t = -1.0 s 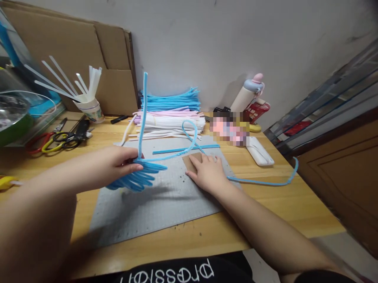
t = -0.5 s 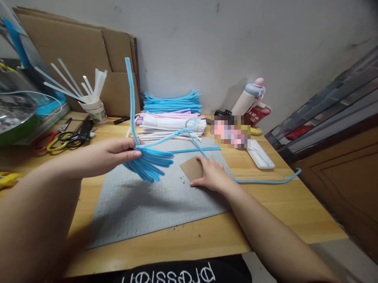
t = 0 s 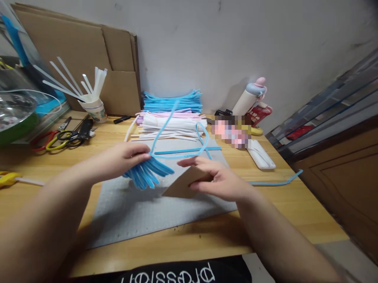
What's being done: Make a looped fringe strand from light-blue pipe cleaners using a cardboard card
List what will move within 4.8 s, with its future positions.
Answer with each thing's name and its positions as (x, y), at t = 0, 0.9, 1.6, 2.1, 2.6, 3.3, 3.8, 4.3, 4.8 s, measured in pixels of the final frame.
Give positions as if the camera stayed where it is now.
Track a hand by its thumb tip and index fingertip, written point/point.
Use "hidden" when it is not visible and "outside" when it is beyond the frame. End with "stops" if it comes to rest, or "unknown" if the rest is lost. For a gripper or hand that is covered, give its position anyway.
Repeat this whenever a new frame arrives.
light-blue looped pipe cleaner fringe strand: (146, 171) (156, 176) (160, 174) (157, 185) (153, 189) (146, 207) (143, 205) (141, 202) (140, 197)
small brown cardboard card: (185, 184) (163, 192) (159, 194) (152, 207) (176, 199) (192, 216) (178, 196) (175, 194) (178, 185)
left hand: (152, 158)/(143, 164) (162, 178)/(163, 180) (163, 173)/(167, 178) (157, 178)/(158, 170) (163, 172)/(162, 174) (158, 187)/(157, 191) (159, 185)/(160, 189) (161, 179)/(162, 181) (157, 175)/(159, 175)
right hand: (191, 188)/(184, 184) (171, 193)/(165, 193) (166, 195)/(164, 198) (159, 209)/(163, 211) (183, 198)/(180, 188) (193, 201)/(190, 193) (179, 182)/(182, 180) (178, 180)/(182, 180) (181, 173)/(183, 170)

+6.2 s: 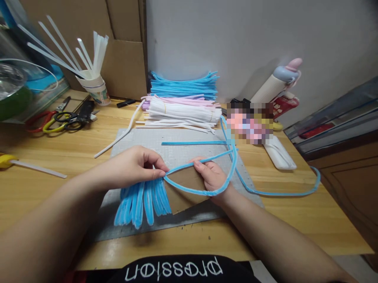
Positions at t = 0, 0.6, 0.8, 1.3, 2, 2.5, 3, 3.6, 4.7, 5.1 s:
light-blue looped pipe cleaner fringe strand: (142, 199) (149, 196) (148, 197) (150, 193) (150, 192) (149, 189) (148, 182) (145, 174) (158, 179) (147, 168)
small brown cardboard card: (186, 187) (189, 187) (189, 187) (186, 184) (184, 183) (182, 179) (179, 169) (176, 156) (188, 156) (177, 147)
left hand: (167, 175)/(166, 176) (170, 176)/(166, 181) (172, 176)/(165, 181) (172, 172)/(166, 176) (170, 169)/(164, 173) (169, 166)/(162, 171) (164, 159)/(158, 165) (159, 152)/(153, 157) (168, 159)/(164, 164) (156, 144)/(151, 150)
right hand: (193, 161)/(189, 165) (193, 161)/(190, 165) (193, 162)/(189, 164) (195, 161)/(192, 162) (199, 159)/(204, 162) (199, 157)/(202, 158) (218, 146)/(221, 141) (178, 175)/(179, 179) (168, 167)/(171, 173) (173, 178)/(174, 184)

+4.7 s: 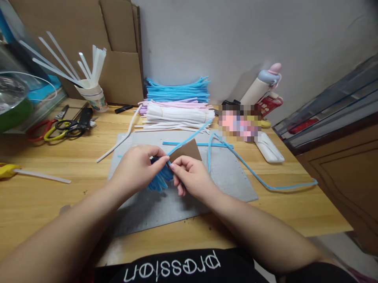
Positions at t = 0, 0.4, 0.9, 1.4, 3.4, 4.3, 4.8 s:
light-blue looped pipe cleaner fringe strand: (161, 177) (150, 167) (146, 163) (145, 165) (146, 199) (148, 201) (149, 193)
small brown cardboard card: (187, 154) (176, 146) (171, 141) (171, 141) (185, 194) (181, 192) (181, 172)
left hand: (168, 158)/(165, 163) (158, 145)/(153, 151) (153, 141)/(148, 144) (151, 140)/(147, 144) (165, 176)/(160, 181) (169, 180)/(163, 185) (166, 170)/(163, 174)
right hand: (169, 165)/(171, 171) (174, 174)/(175, 181) (177, 174)/(177, 176) (175, 174)/(175, 178) unknown

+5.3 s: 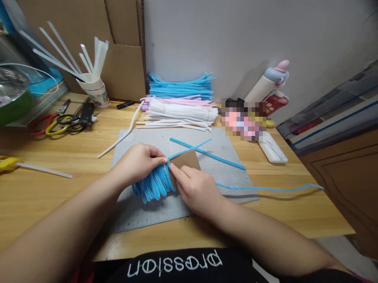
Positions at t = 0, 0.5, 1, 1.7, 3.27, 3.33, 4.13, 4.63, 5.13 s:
light-blue looped pipe cleaner fringe strand: (155, 182) (153, 181) (154, 166) (152, 165) (154, 173) (154, 171) (152, 174) (155, 204) (154, 197)
small brown cardboard card: (185, 164) (184, 166) (181, 149) (180, 153) (185, 160) (184, 155) (184, 161) (194, 208) (188, 189)
left hand: (168, 160)/(166, 163) (167, 159)/(167, 161) (161, 142)/(159, 142) (162, 144)/(160, 143) (165, 153)/(161, 156) (163, 149)/(159, 153) (161, 154)/(158, 157) (174, 185)/(170, 190) (173, 177)/(169, 181)
right hand: (179, 179)/(171, 165) (178, 181)/(169, 165) (177, 178)/(175, 181) (170, 180)/(173, 184) (177, 173)/(174, 188) (178, 170)/(175, 186) (172, 189)/(170, 199) (173, 190)/(180, 193) (178, 172)/(183, 176)

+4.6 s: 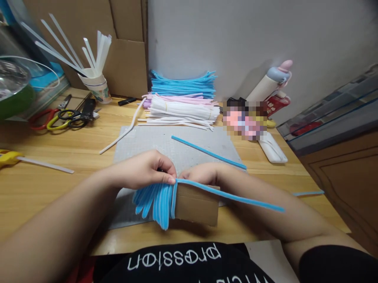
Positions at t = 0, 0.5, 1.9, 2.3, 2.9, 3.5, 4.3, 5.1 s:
light-blue looped pipe cleaner fringe strand: (157, 200) (156, 194) (158, 170) (160, 200) (160, 181) (160, 159) (162, 193) (162, 176)
small brown cardboard card: (196, 204) (189, 186) (190, 155) (198, 201) (183, 175) (188, 140) (199, 188) (187, 161)
left hand: (176, 182)/(172, 186) (175, 174)/(170, 178) (166, 150)/(162, 155) (176, 182)/(172, 186) (172, 162)/(167, 167) (164, 141)/(161, 144) (176, 172)/(170, 179) (173, 156)/(167, 161)
right hand: (175, 187)/(181, 190) (180, 169)/(184, 173) (184, 184)/(189, 189) (176, 189)/(176, 194) (184, 163)/(186, 170) (192, 170)/(188, 175) (181, 177)/(186, 175) (190, 162)/(182, 156)

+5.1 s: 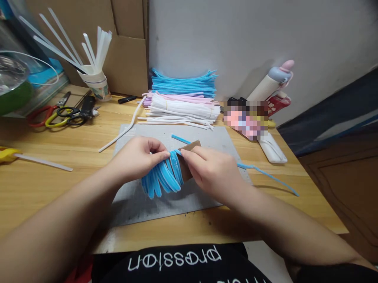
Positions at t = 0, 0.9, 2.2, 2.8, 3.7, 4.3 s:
light-blue looped pipe cleaner fringe strand: (162, 175) (164, 158) (169, 162) (166, 163) (169, 187) (166, 185)
small brown cardboard card: (187, 160) (192, 138) (195, 141) (191, 144) (194, 190) (189, 184)
left hand: (173, 154)/(167, 160) (164, 139)/(161, 143) (174, 148)/(170, 151) (176, 145)/(171, 147) (179, 177)/(178, 181) (176, 171)/(171, 175)
right hand: (191, 162)/(183, 155) (191, 162)/(192, 169) (194, 163)/(199, 178) (191, 166)/(196, 178) unknown

